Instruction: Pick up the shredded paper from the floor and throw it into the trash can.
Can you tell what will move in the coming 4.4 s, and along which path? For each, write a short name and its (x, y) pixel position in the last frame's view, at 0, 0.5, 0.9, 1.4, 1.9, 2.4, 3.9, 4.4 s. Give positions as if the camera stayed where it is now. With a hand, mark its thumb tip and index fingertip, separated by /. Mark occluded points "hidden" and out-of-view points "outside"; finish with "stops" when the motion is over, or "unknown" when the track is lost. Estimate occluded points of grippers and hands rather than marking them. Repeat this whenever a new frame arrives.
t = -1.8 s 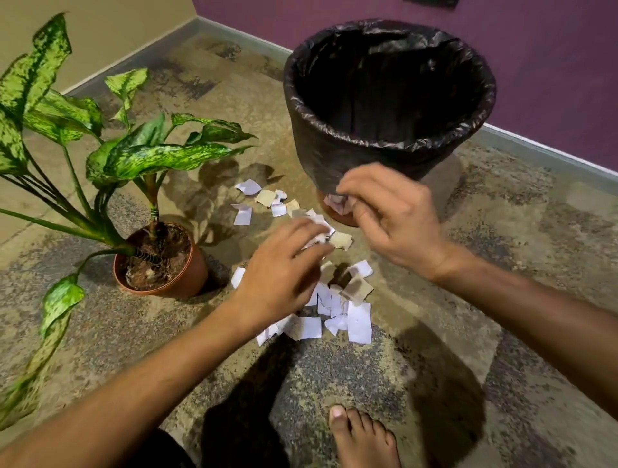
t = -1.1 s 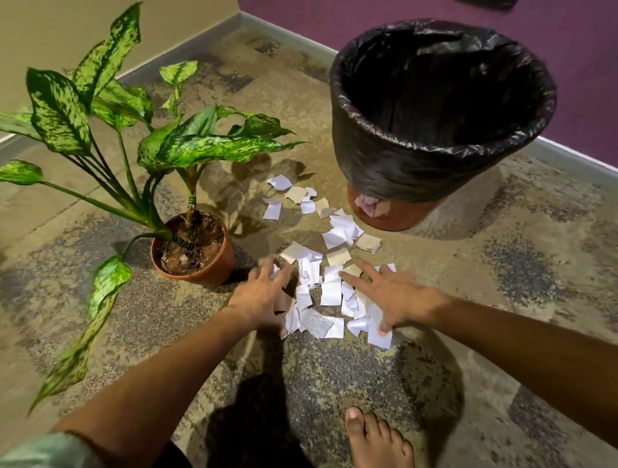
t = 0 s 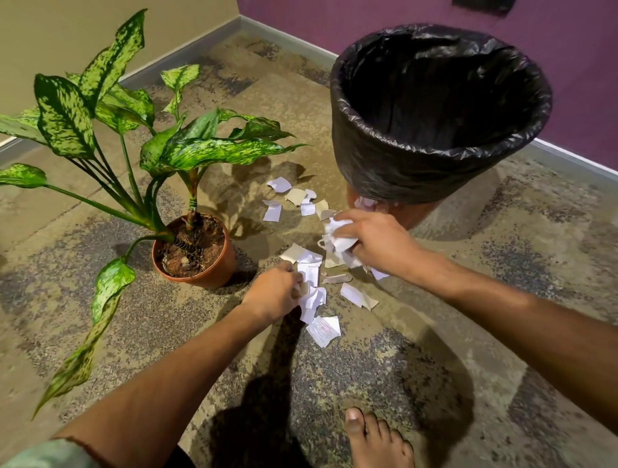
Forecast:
bunch of torn paper scraps: (341, 241) (405, 126) (429, 87) hidden hidden hidden hidden hidden
bunch of torn paper scraps: (307, 294) (316, 288) (358, 270) (452, 120) hidden hidden hidden hidden
left hand: (297, 294)/(300, 284) (305, 289)/(312, 279) (354, 279)/(362, 255) (439, 123)/(437, 91) (406, 193)/(416, 148) (298, 288)/(280, 250) (284, 304)/(258, 263) (300, 299)/(291, 247)
right hand: (351, 242)/(333, 233) (419, 113)/(390, 99) (437, 76)/(423, 96) (475, 92)/(460, 55) (453, 76)/(429, 56) (290, 217)/(282, 203) (322, 273)/(313, 256) (352, 292)/(356, 238)

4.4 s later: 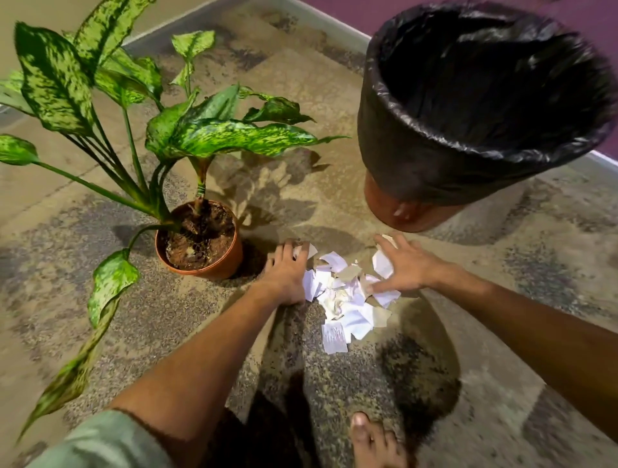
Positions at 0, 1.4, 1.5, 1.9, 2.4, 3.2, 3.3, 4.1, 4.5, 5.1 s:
bunch of torn paper scraps: (382, 268) (368, 288) (375, 282) (429, 162) (489, 93) hidden hidden hidden hidden hidden
bunch of torn paper scraps: (311, 281) (321, 284) (320, 279) (325, 273) (336, 271) (502, 124) hidden hidden hidden hidden
bunch of torn paper scraps: hidden (379, 321) (379, 321) (379, 321) (379, 321) (379, 321) (379, 321) (367, 323) (352, 319) (397, 213)
left hand: (309, 297)/(302, 241) (309, 287)/(322, 277) (307, 280)/(318, 277) (311, 276)/(320, 277) (337, 274)/(340, 266) (513, 84)/(543, 39) (493, 107)/(518, 65) (332, 332)/(335, 273) (321, 311)/(336, 282) (326, 304)/(334, 282)
right hand: (367, 294)/(372, 237) (380, 284)/(367, 275) (389, 276)/(376, 269) (450, 153)/(439, 151) (515, 75)/(501, 75) (564, 79)/(548, 63) (546, 95)/(526, 84) (384, 340)/(352, 281) (363, 311)/(346, 297) (415, 204)/(408, 199)

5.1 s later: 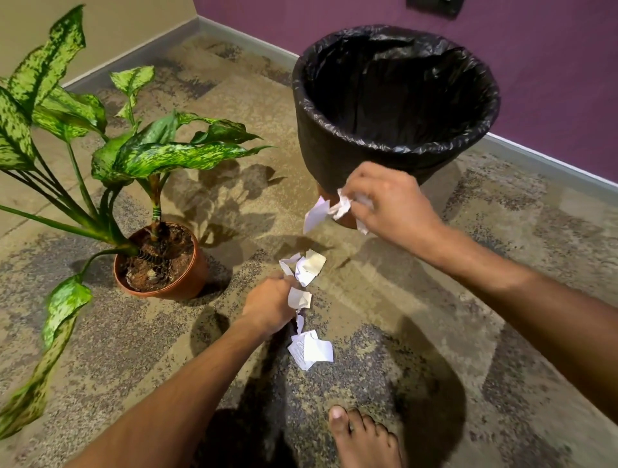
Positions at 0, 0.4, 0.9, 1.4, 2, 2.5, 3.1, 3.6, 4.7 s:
bunch of torn paper scraps: (334, 209) (374, 95) hidden hidden hidden hidden hidden hidden hidden
bunch of cream paper scraps: (298, 298) (304, 304) (308, 305) (377, 105) hidden hidden hidden hidden hidden
bunch of white paper scraps: (318, 349) (318, 349) (318, 349) (318, 349) (318, 349) (310, 344) (314, 320) (303, 311) (392, 76)
white paper scrap: (299, 354) (299, 354) (299, 354) (299, 354) (299, 354) (299, 354) (299, 354) (299, 331) (357, 207)
left hand: (293, 306)/(298, 284) (298, 312)/(304, 288) (294, 300)/(305, 287) (359, 119)/(355, 88) (340, 179)/(346, 148) (281, 318)/(292, 294) (273, 322)/(281, 320) (289, 333)/(296, 318) (332, 208)/(336, 204)
right hand: (349, 199)/(343, 196) (395, 72)/(389, 57) (373, 95)/(382, 48) (412, 104)/(410, 82) (367, 203)/(358, 188) (324, 352)/(288, 330) (321, 310)/(318, 313) (307, 307)/(296, 313) (384, 79)/(374, 62)

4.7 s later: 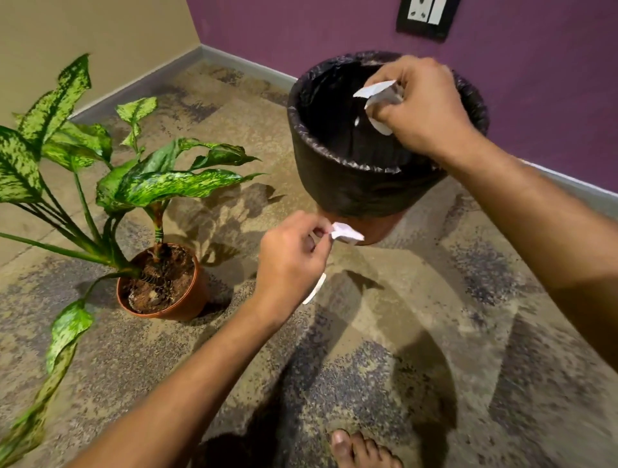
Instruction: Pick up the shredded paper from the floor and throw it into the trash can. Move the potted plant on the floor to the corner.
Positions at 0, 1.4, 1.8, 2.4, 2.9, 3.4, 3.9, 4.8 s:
bunch of white and cream paper scraps: (314, 288) (298, 289) (302, 292) (322, 270) (315, 245) (359, 107) (368, 132) hidden
cream paper scrap: hidden hidden hidden (326, 284) (316, 269) (298, 264) (297, 219) hidden
left hand: (327, 228)/(330, 225) (269, 305)/(271, 276) (270, 305)/(275, 273) (293, 303)/(288, 275) (313, 276)/(310, 268) (294, 270)/(289, 261) (296, 223)/(292, 211) (301, 242)/(305, 242)
right hand: (373, 105)/(363, 89) (308, 284)/(276, 269) (304, 291)/(292, 285) (321, 274)/(317, 266) (318, 251)/(317, 252) (359, 107)/(357, 112) (406, 116)/(406, 54) (362, 103)/(356, 95)

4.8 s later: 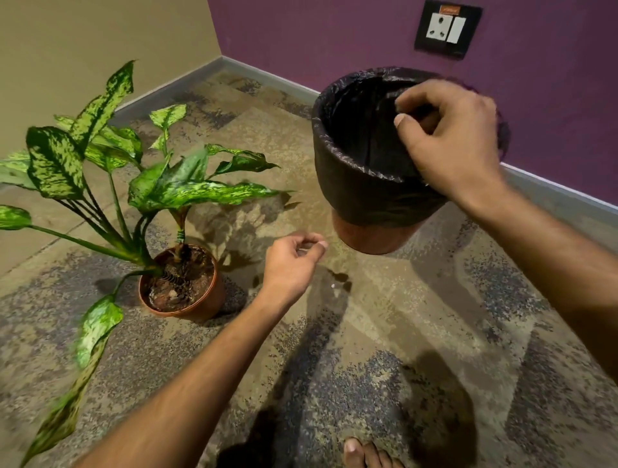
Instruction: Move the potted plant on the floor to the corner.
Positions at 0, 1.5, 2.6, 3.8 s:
potted plant with variegated leaves: (180, 273) (180, 277) (157, 193) hidden
left hand: (321, 248)/(325, 248) (190, 329)/(151, 280) (163, 225)/(129, 177) unknown
right hand: (391, 117)/(385, 109) (209, 302)/(198, 260) (159, 228)/(175, 176) unknown

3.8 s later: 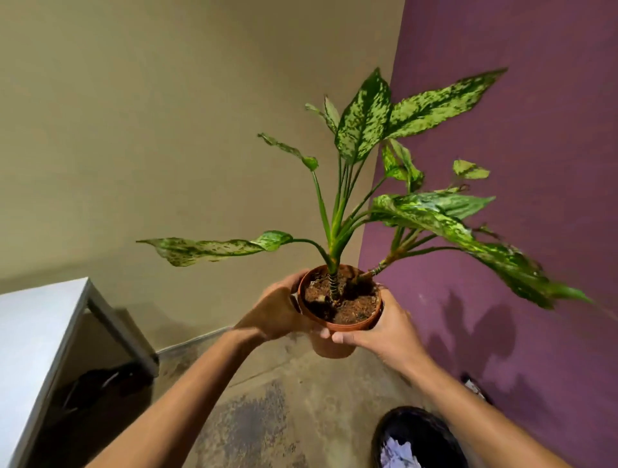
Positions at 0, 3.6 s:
left hand: (327, 333)/(325, 270) (310, 303)/(310, 296)
right hand: (332, 335)/(359, 284) (361, 326)/(369, 321)

